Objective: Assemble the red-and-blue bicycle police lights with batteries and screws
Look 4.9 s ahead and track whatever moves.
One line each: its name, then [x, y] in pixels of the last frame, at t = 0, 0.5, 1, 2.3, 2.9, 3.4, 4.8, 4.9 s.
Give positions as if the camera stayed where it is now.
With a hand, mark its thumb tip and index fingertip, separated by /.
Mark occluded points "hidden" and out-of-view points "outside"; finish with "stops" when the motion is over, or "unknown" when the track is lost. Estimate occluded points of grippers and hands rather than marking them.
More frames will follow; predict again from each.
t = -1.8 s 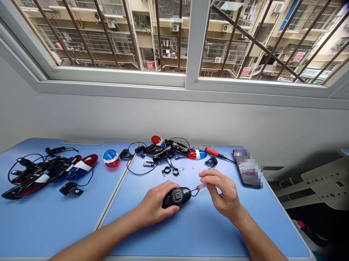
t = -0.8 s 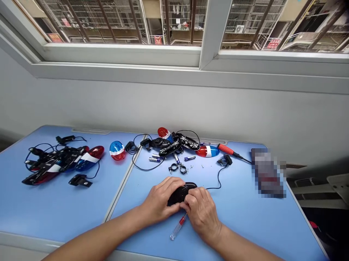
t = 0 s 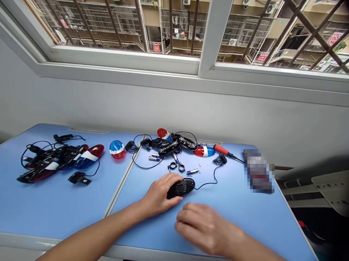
small screwdriver with clear and red handle: [199, 190] [210, 177] [208, 181] [208, 179] [207, 180] [207, 180] stops
right hand: [186, 227]/[179, 232] [220, 172]/[223, 176] [218, 180]/[218, 185] [215, 179]/[212, 182] [214, 180]/[212, 183] [215, 180]/[213, 182] [206, 183]/[208, 185] [206, 181]/[209, 183]

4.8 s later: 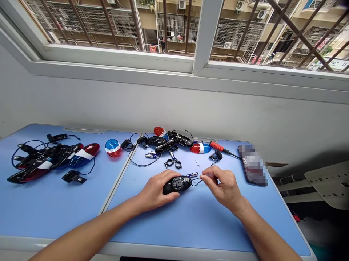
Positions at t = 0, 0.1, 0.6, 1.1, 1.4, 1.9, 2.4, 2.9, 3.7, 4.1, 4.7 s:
black oval bicycle light housing: [177, 185] [177, 185] [177, 186] [176, 191] [175, 196] [176, 202] [178, 203] [184, 198] [184, 197] [183, 193] [181, 192]
small screwdriver with clear and red handle: [203, 176] [204, 175] [227, 189] [227, 191] [217, 189] [212, 187] [215, 187] [217, 187] [216, 180] [216, 189] [214, 189]
left hand: [176, 192]/[181, 178] [176, 193]/[182, 178] [177, 195]/[182, 177] [178, 202]/[181, 177] [163, 192]/[180, 183] [178, 193]/[186, 198] [174, 205]/[185, 194] [182, 211]/[186, 187] [188, 211]/[189, 188] [188, 206]/[186, 184] [187, 206]/[187, 184]
right hand: [201, 175]/[203, 177] [201, 174]/[204, 175] [231, 181]/[229, 189] [206, 190]/[204, 189] [196, 183]/[195, 181] [194, 181]/[192, 180] [196, 180]/[194, 178] [200, 179]/[197, 179] [201, 177]/[197, 179] [201, 190]/[195, 195] [200, 191]/[194, 197]

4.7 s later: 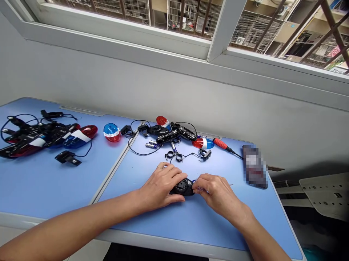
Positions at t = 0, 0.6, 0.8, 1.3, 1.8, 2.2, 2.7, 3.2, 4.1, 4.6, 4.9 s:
small screwdriver with clear and red handle: [215, 186] [227, 185] [221, 188] [215, 184] [215, 183] [212, 184] [218, 181] [244, 179] [219, 189] [212, 189] [212, 188]
tiny silver screw: hidden hidden hidden [195, 187] [196, 186] [196, 188] [209, 192] [209, 192] [202, 184] [193, 190] [191, 190]
right hand: [201, 187]/[194, 193] [226, 173]/[213, 174] [221, 177]/[218, 190] [211, 178]/[212, 190] [212, 176]/[214, 188] [208, 177]/[209, 188] [216, 171]/[218, 185] [234, 171]/[226, 165] [208, 183]/[202, 187] [199, 188]/[196, 189] [194, 188]/[194, 189]

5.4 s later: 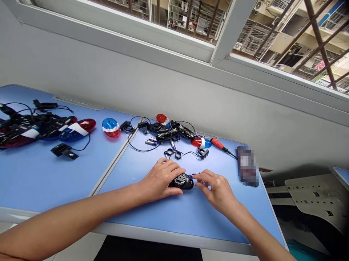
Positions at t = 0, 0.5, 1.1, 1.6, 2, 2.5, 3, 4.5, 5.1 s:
small screwdriver with clear and red handle: [210, 185] [214, 189] [213, 180] [212, 180] [212, 181] [211, 180] [213, 178] [200, 185] [204, 190]
tiny silver screw: [194, 184] [192, 184] [192, 182] [194, 180] [195, 181] [194, 181] [195, 180] [188, 179] [190, 186]
left hand: [183, 193]/[185, 173] [184, 194]/[185, 172] [183, 193]/[184, 172] [184, 193]/[185, 172] [184, 193]/[185, 172] [184, 193]/[185, 172] [183, 193]/[185, 172] [188, 179]/[190, 183] [184, 194]/[186, 176]
right hand: [197, 182]/[191, 180] [204, 186]/[193, 187] [216, 173]/[212, 184] [213, 173]/[211, 184] [212, 172]/[211, 184] [213, 173]/[210, 183] [217, 170]/[212, 182] [196, 177]/[188, 180] [198, 183]/[193, 188]

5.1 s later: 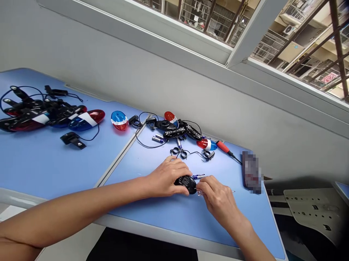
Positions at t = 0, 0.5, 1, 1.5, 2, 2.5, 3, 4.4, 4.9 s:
small screwdriver with clear and red handle: [210, 193] [210, 192] [210, 196] [209, 199] [246, 180] [232, 180] [214, 192] [206, 180] [204, 179]
tiny silver screw: [196, 188] [193, 187] [195, 186] [195, 186] [213, 175] [215, 173] [199, 187] [194, 185] [193, 187]
right hand: [205, 186]/[199, 190] [201, 187]/[194, 191] [203, 189]/[194, 187] [201, 191]/[194, 186] [238, 171]/[230, 166] [218, 174]/[214, 171] [204, 186]/[198, 187] [195, 186]/[198, 189] [194, 187]/[199, 187]

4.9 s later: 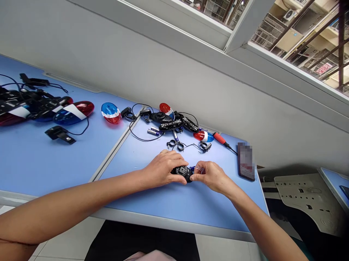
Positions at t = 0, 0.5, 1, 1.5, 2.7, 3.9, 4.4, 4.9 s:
small screwdriver with clear and red handle: [202, 170] [241, 173] [217, 172] [215, 173] [214, 173] [212, 176] stops
right hand: [192, 178]/[197, 178] [258, 164]/[236, 160] [222, 171]/[215, 169] [218, 172]/[212, 170] [217, 176]/[210, 177] [214, 180]/[207, 181] [212, 178]/[206, 177] [209, 174]/[207, 173]

